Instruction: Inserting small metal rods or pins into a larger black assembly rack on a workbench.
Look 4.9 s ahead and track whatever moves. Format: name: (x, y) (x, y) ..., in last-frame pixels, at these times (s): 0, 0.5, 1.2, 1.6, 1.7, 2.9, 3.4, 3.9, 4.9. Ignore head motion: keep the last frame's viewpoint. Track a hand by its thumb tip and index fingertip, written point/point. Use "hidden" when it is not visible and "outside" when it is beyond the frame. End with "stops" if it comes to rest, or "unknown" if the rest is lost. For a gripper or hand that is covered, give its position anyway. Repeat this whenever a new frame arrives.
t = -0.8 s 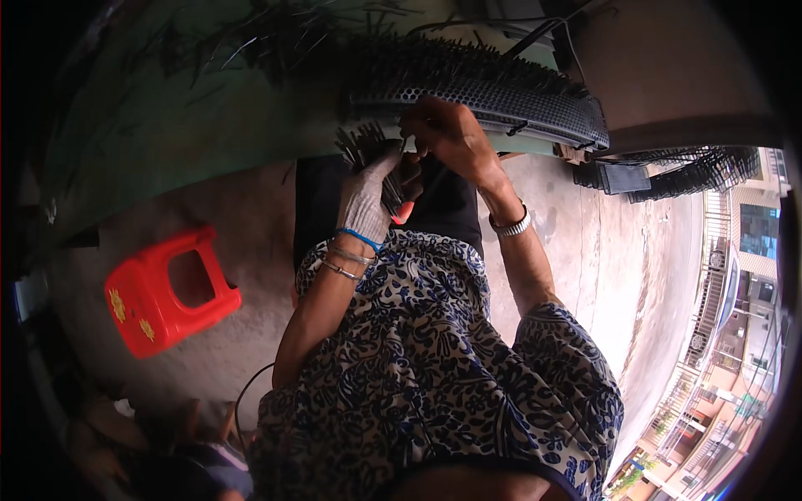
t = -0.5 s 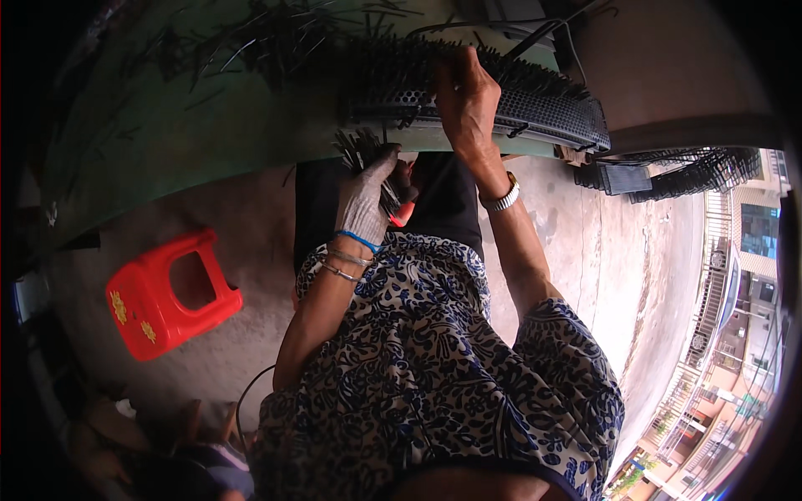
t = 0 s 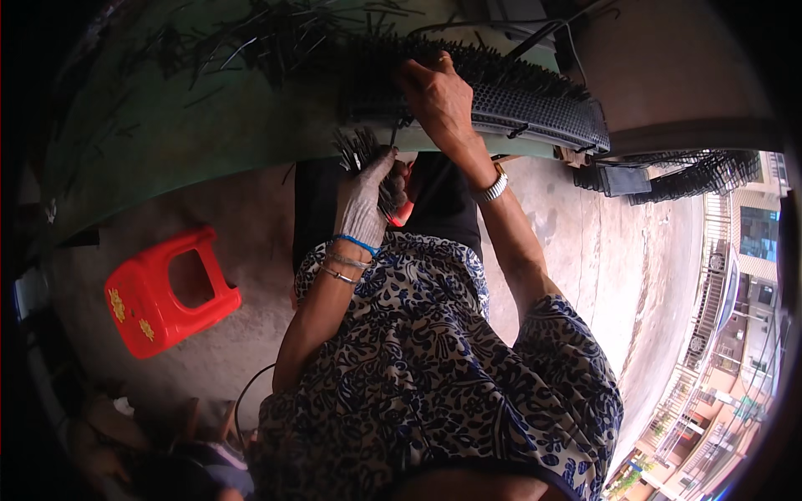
bundle of thin dark metal rods: (372, 167) (372, 167) (378, 167) (378, 164) (379, 163) (382, 164) (379, 166) (380, 160) (389, 163)
left hand: (389, 148)/(398, 159) (388, 145)/(396, 146) (398, 151)/(408, 154) (395, 144)/(403, 147) (397, 144)/(405, 149) (397, 144)/(404, 144) (391, 145)/(402, 150) (401, 141)/(409, 143) (411, 147)/(417, 152)
right hand: (404, 76)/(410, 69) (439, 75)/(440, 75) (408, 124)/(405, 118) (449, 65)/(454, 63) (447, 64)/(452, 62) (446, 73)/(444, 72) (415, 101)/(415, 91) (452, 85)/(456, 81) (416, 75)/(419, 67)

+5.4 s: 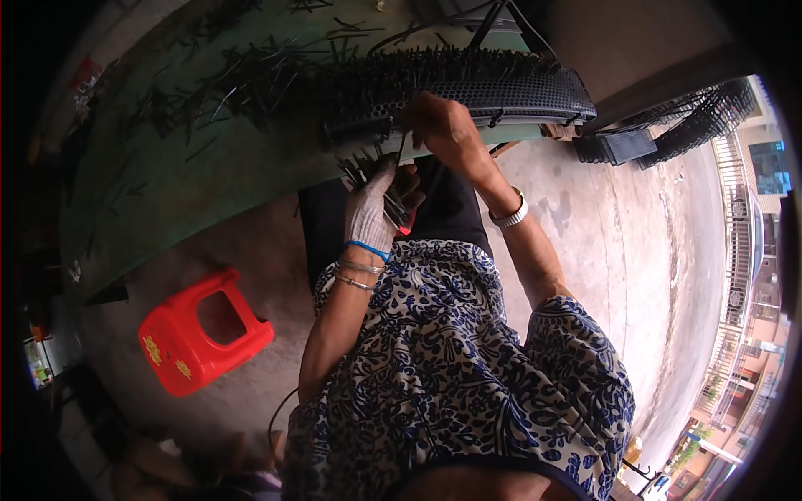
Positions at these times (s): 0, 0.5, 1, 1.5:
right hand: (408, 117)/(406, 113) (393, 91)/(394, 84) (380, 89)/(380, 82) (387, 138)/(389, 130)

